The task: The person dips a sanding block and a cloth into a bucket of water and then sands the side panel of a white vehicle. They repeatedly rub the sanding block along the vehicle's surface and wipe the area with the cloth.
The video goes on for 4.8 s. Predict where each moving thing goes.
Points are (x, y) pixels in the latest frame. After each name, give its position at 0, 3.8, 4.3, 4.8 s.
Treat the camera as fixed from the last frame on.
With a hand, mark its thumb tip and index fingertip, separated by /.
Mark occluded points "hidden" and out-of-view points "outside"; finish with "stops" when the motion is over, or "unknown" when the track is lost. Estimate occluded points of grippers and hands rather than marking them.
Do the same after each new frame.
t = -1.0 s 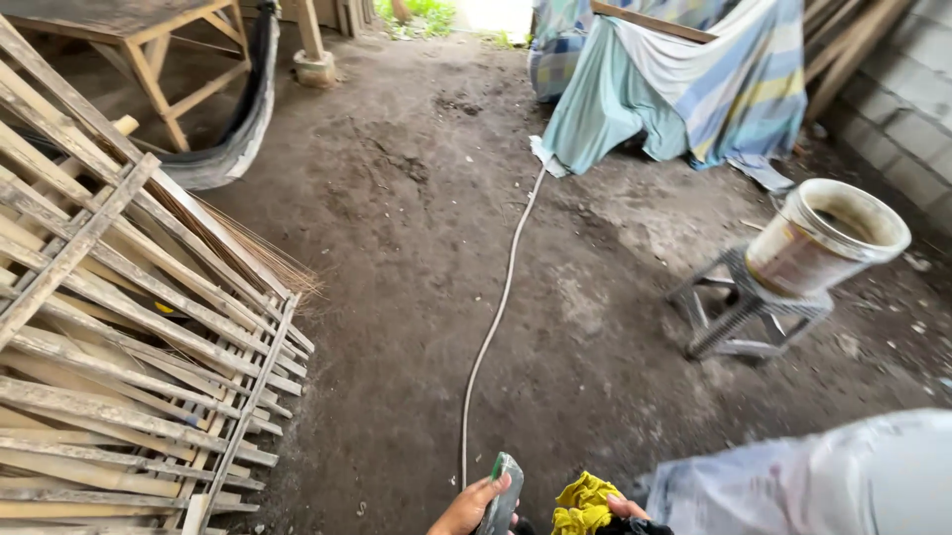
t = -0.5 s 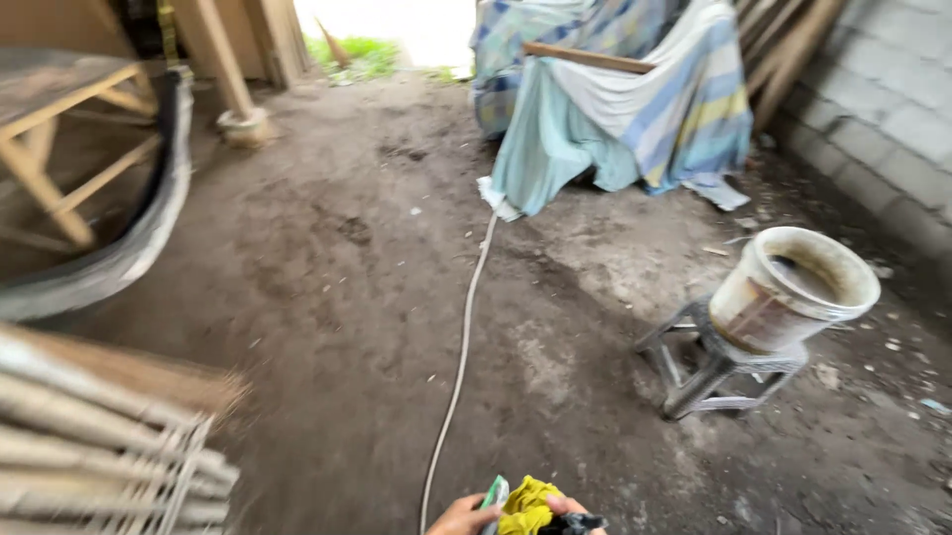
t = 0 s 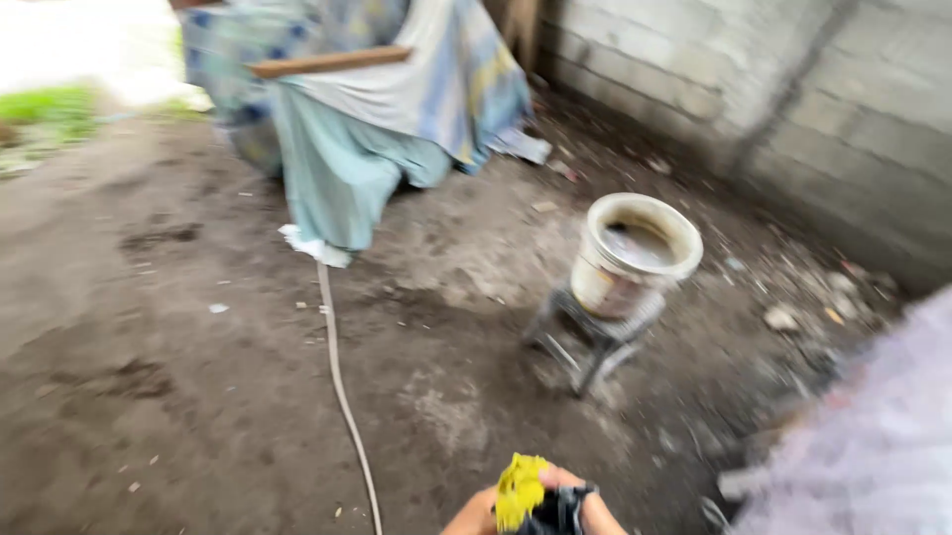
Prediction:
yellow and black cloth: (533, 496) hidden hidden (686, 172)

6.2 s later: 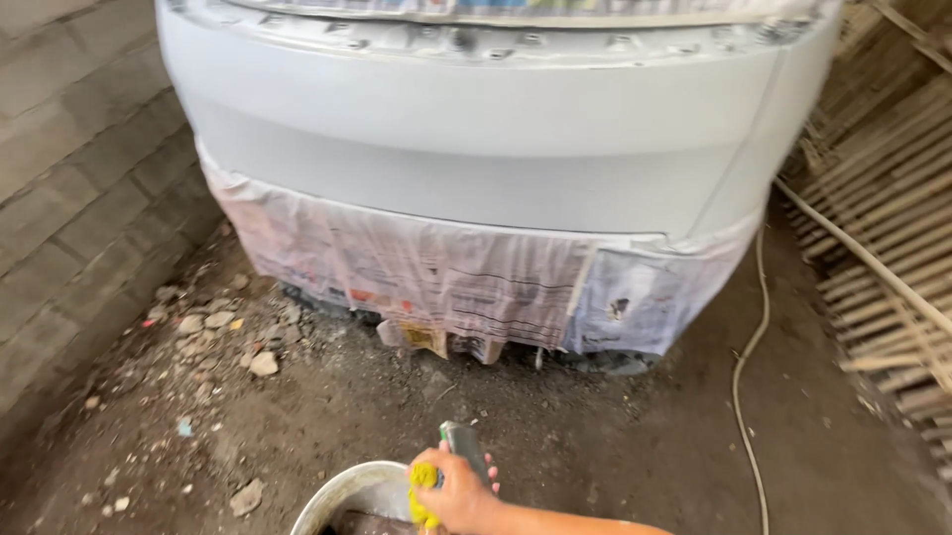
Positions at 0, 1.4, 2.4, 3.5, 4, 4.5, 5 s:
green sanding block with sandpaper: hidden (706, 404) (829, 294) (835, 210) (809, 188) (786, 152) (758, 142)
yellow and black cloth: (424, 489) outside hidden (821, 169) (814, 155) hidden hidden
right hand: (420, 497)/(412, 481) (896, 525)/(879, 521) (845, 284)/(822, 282) (848, 191)/(821, 196) (791, 164)/(780, 167) (785, 125)/(764, 132) (752, 123)/(753, 120)

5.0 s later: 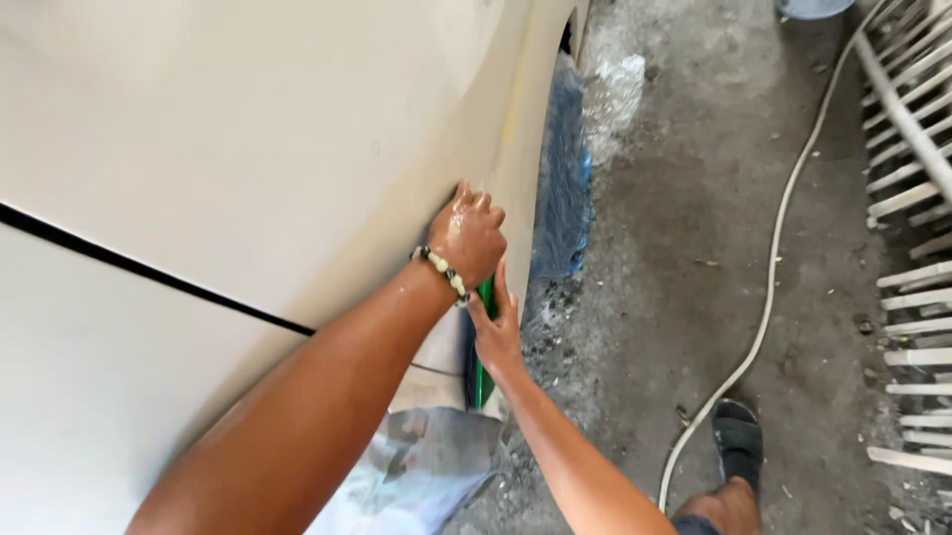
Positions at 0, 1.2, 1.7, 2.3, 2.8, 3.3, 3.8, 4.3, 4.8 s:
green sanding block with sandpaper: (479, 342) (494, 344) (515, 360) (507, 248) (492, 292) (506, 249) (500, 251) (500, 269) (503, 267)
left hand: (490, 258)/(484, 248) (492, 246)/(488, 232) (487, 249)/(481, 240) (470, 322)/(465, 306) (470, 319)/(470, 294) (477, 324)/(484, 281) (468, 324)/(478, 280) (472, 319)/(488, 274) (467, 330)/(480, 284)
right hand: (470, 303)/(503, 268) (500, 303)/(510, 281) (517, 309)/(527, 287) (508, 212)/(528, 200) (497, 240)/(518, 222) (506, 217)/(524, 204) (509, 210)/(526, 198) (491, 260)/(508, 250) (474, 319)/(512, 285)

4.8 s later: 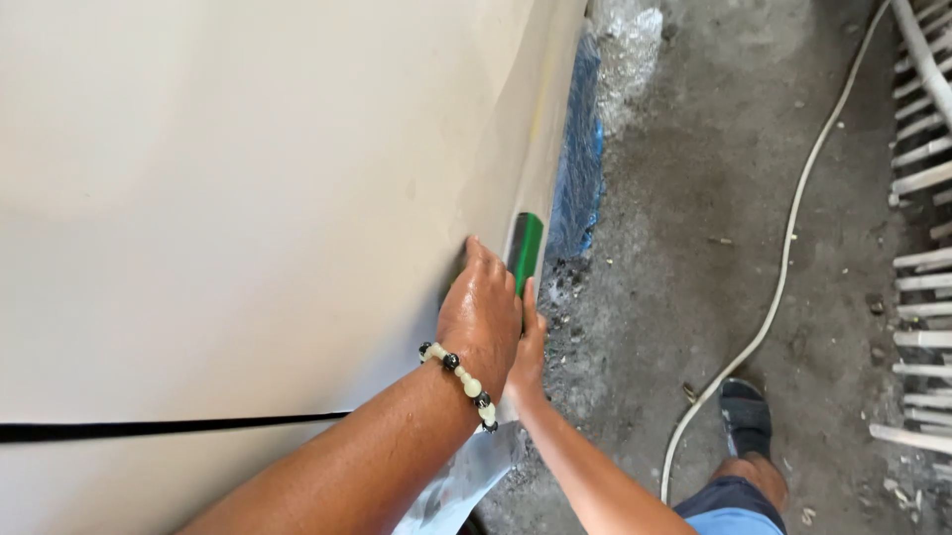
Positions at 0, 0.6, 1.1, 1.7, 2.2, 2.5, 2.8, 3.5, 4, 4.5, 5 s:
green sanding block with sandpaper: (522, 265) (527, 234) (510, 277) (495, 261) (528, 276) (527, 277) (532, 276) (537, 223) (516, 258) (547, 194) (521, 255)
left hand: (489, 349)/(502, 291) (489, 340)/(500, 297) (486, 340)/(488, 305) (478, 332)/(479, 302) (482, 333)/(482, 303) (484, 337)/(484, 303) (483, 339)/(484, 305) (484, 342)/(481, 311) (485, 342)/(491, 303) (489, 333)/(486, 305) (489, 344)/(487, 310)
right hand: (490, 326)/(533, 284) (511, 276)/(522, 253) (490, 314)/(510, 288) (475, 308)/(508, 274) (508, 297)/(529, 275) (511, 295)/(530, 274) (512, 298)/(533, 273) (519, 252)/(538, 234) (508, 300)/(515, 278) (530, 226)/(546, 208) (509, 283)/(525, 254)

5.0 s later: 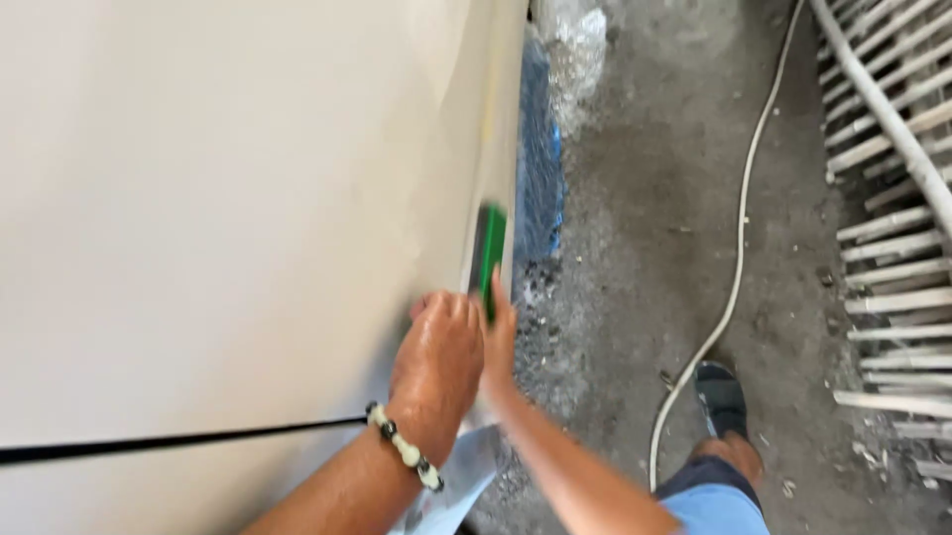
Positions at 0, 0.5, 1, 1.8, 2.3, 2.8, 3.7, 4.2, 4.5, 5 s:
green sanding block with sandpaper: (486, 267) (506, 279) (495, 289) (508, 245) (491, 244) (494, 264) (510, 194) (492, 259) (514, 244) (492, 299)
right hand: (478, 295)/(491, 266) (492, 294)/(508, 271) (492, 309)/(508, 283) (494, 274)/(506, 253) (483, 268)/(496, 245) (480, 287)/(506, 255) (491, 221)/(512, 197) (483, 265)/(505, 237) (499, 268)/(517, 247) (486, 320)/(505, 293)

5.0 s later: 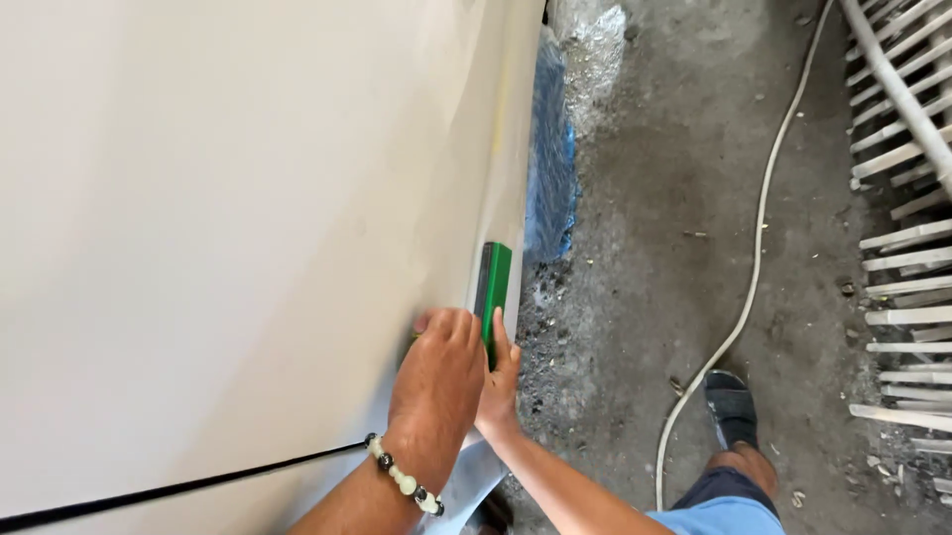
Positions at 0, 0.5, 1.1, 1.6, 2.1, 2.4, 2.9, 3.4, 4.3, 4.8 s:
green sanding block with sandpaper: (492, 300) (518, 289) (512, 256) (517, 206) (506, 194) (500, 260) (493, 215) (506, 154) (520, 143) (504, 224)
yellow and black cloth: hidden hidden hidden hidden hidden (503, 259) (484, 254) (497, 158) hidden hidden
left hand: (458, 368)/(451, 334) (455, 363)/(451, 329) (468, 320)/(455, 294) (493, 230)/(479, 220) (514, 190)/(504, 186) (517, 252)/(517, 237) (514, 263)/(507, 238) (512, 166)/(507, 158) (504, 215)/(495, 218) (505, 211)/(493, 218)
right hand: (486, 322)/(506, 294) (506, 307)/(521, 288) (493, 281)/(516, 255) (487, 261)/(508, 230) (505, 291)/(502, 284) (505, 258)/(515, 242) (496, 254)/(505, 228) (509, 198)/(503, 192) (511, 177)/(514, 162) (497, 248)/(509, 225)

